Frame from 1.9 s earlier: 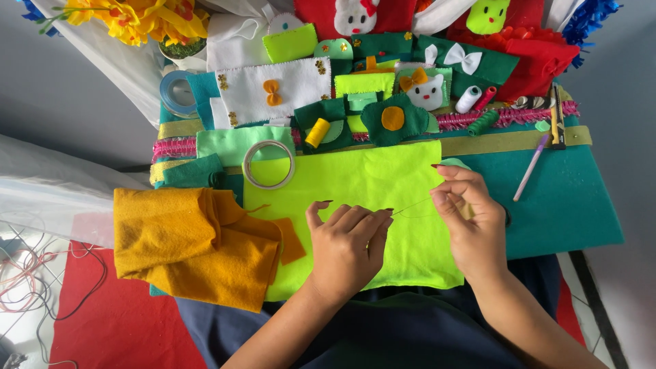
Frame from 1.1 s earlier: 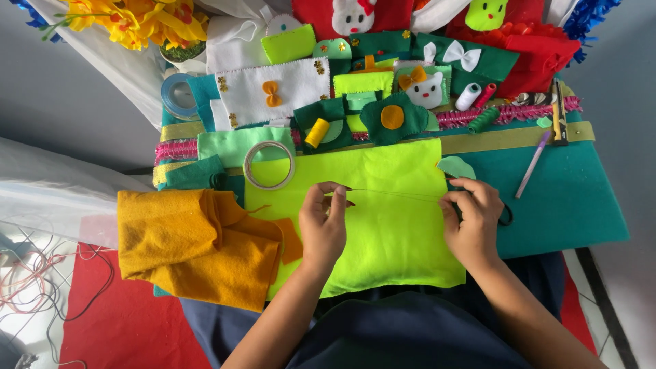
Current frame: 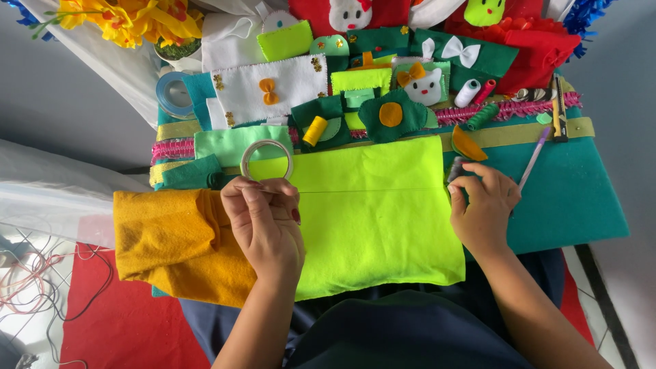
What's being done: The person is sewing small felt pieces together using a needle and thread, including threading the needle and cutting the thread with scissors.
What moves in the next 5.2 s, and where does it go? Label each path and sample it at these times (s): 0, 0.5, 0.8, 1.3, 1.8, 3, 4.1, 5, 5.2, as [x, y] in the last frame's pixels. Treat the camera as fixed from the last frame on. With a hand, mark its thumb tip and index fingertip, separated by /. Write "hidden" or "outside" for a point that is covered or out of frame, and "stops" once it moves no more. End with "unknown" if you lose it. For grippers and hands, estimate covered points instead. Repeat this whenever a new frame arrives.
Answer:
black-handled scissors: [499, 212] [499, 212] [499, 212] [499, 212] [483, 205] [466, 210] [486, 217] [484, 227] [484, 227]
gray thread spool: [455, 169] [455, 169] [455, 169] [455, 169] [455, 169] [455, 169] [455, 169] [472, 178] [467, 177]
sewing needle with dark thread: [354, 191] [343, 200] [344, 198] [337, 199] [337, 197] [338, 190] [296, 189] [290, 190] [289, 189]
left hand: [244, 192]/[250, 189] [218, 213]/[224, 205] [223, 214]/[231, 217] [217, 210]/[223, 219] [196, 212]/[207, 220] [190, 218]/[203, 225] [187, 216]/[193, 224] [180, 213]/[196, 223] [173, 217]/[190, 222]
right hand: [453, 184]/[458, 188] [456, 183]/[460, 185] [451, 175]/[455, 180] [466, 177]/[474, 177] [491, 219]/[498, 211] [460, 196]/[450, 227] [483, 222]/[498, 234] [489, 179]/[460, 157] [473, 189]/[465, 168]

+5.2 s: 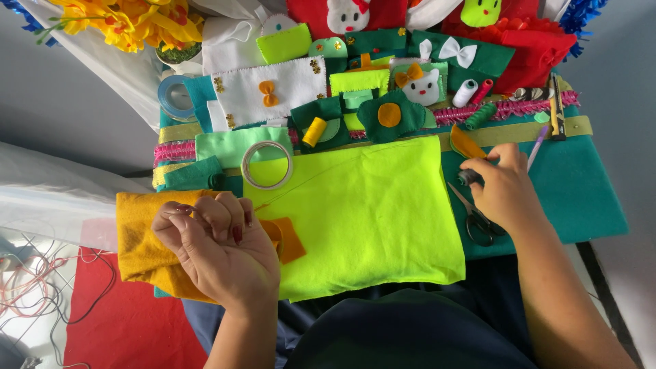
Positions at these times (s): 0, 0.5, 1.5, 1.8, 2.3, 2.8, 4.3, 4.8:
gray thread spool: [468, 176] [514, 154] stops
sewing needle with dark thread: [292, 188] [311, 175] [387, 221] [402, 236] [414, 249] [414, 262] [414, 226] [409, 225]
left hand: [179, 215]/[196, 220] [215, 207]/[227, 212] [320, 209]/[322, 210] [377, 236]/[380, 239] [402, 284]/[401, 287] [397, 300]/[394, 305] [394, 235]/[401, 226] [396, 235]/[400, 225]
right hand: [475, 188]/[467, 167] [505, 158]/[534, 130] [468, 172]/[453, 189] [442, 194]/[418, 205] [436, 212]/[415, 218] [426, 222]/[405, 229] [434, 226]/[424, 226] [414, 222]/[411, 221]

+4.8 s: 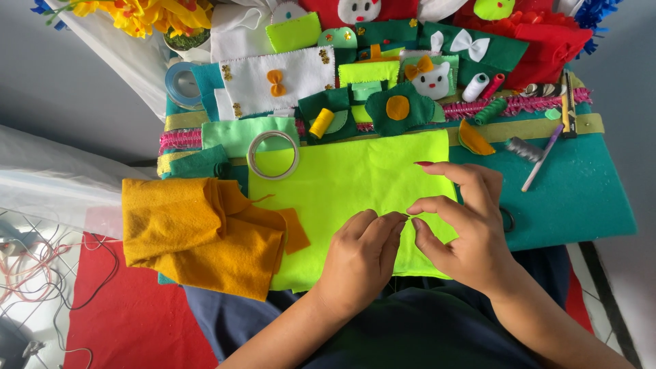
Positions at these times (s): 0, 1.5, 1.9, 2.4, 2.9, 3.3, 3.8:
right hand: [416, 214]/[413, 213] [410, 209]/[415, 204] [407, 214]/[411, 209] [407, 215]/[407, 213] [417, 209]/[416, 215] [427, 205]/[427, 210] [426, 207]/[416, 191]

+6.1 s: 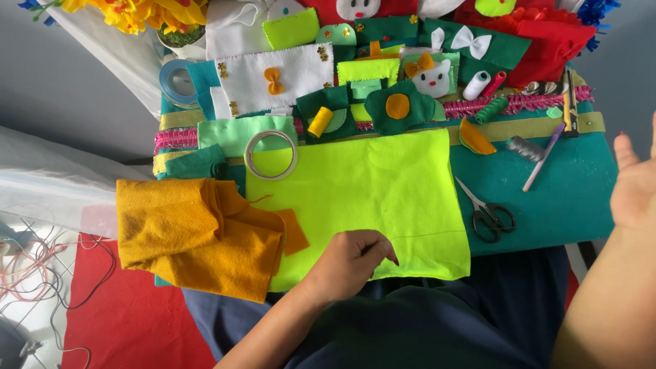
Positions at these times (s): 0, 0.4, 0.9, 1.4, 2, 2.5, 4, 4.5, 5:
sewing needle with dark thread: [420, 235] [415, 221] [394, 241] [430, 233] [418, 205] [415, 202] [421, 210] [419, 216] [419, 219]
left hand: [385, 246]/[393, 264] [385, 230]/[393, 247] [370, 264]/[368, 283] [353, 290]/[349, 295] [410, 209]/[415, 200] [408, 205]/[411, 206] [412, 214]/[415, 215] [415, 216]/[413, 225] [409, 221]/[415, 224]
right hand: [653, 139]/outside [437, 272]/[407, 263] [431, 199]/[425, 208] [447, 195]/[433, 219] [402, 221]/[400, 241] [410, 208]/[411, 194] [422, 202]/[422, 204] [416, 212]/[415, 212] [417, 215]/[420, 213]

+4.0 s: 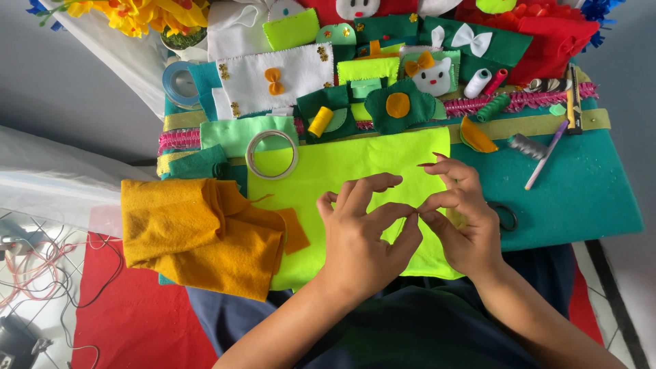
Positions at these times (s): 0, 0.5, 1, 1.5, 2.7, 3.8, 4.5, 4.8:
sewing needle with dark thread: [417, 212] [414, 219] [414, 222] [413, 216] [417, 229] [390, 217] [399, 211] [398, 219]
left hand: [408, 216]/[411, 217] [410, 219]/[408, 228] [404, 224]/[409, 226] [403, 212]/[402, 218] [418, 227]/[427, 214] [385, 194]/[392, 203] [352, 176]/[365, 186] [399, 212]/[405, 210]
right hand: [419, 204]/[419, 206] [412, 214]/[412, 214] [413, 217]/[416, 215] [417, 207]/[416, 218] [427, 226]/[419, 227] [393, 241]/[385, 253] [399, 236]/[390, 247] [395, 235]/[388, 248]

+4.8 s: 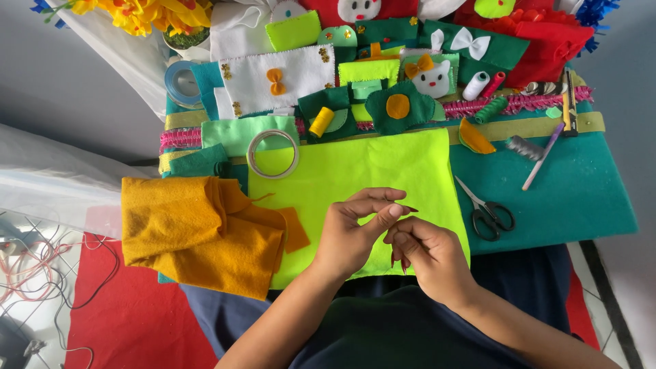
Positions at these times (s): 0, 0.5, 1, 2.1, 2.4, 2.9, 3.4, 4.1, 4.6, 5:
sewing needle with dark thread: [399, 217] [394, 234] [402, 212] [413, 211] [411, 222] [409, 229] [417, 230] [406, 230] [405, 211] [393, 210]
left hand: [400, 209]/[406, 208] [403, 212]/[401, 218] [401, 216]/[400, 210] [410, 214]/[409, 208] [408, 227]/[409, 225] [405, 230]/[408, 230] [409, 226]/[410, 230] [399, 226]/[407, 231] [412, 217]/[411, 206] [390, 191]/[396, 192]
right hand: [396, 233]/[388, 245] [413, 212]/[404, 199] [404, 207]/[401, 207] [416, 213]/[416, 215] [413, 219]/[411, 219] [411, 225]/[415, 219] [419, 222]/[413, 226] [415, 225]/[401, 223] [418, 213]/[413, 212] [398, 201]/[398, 189]

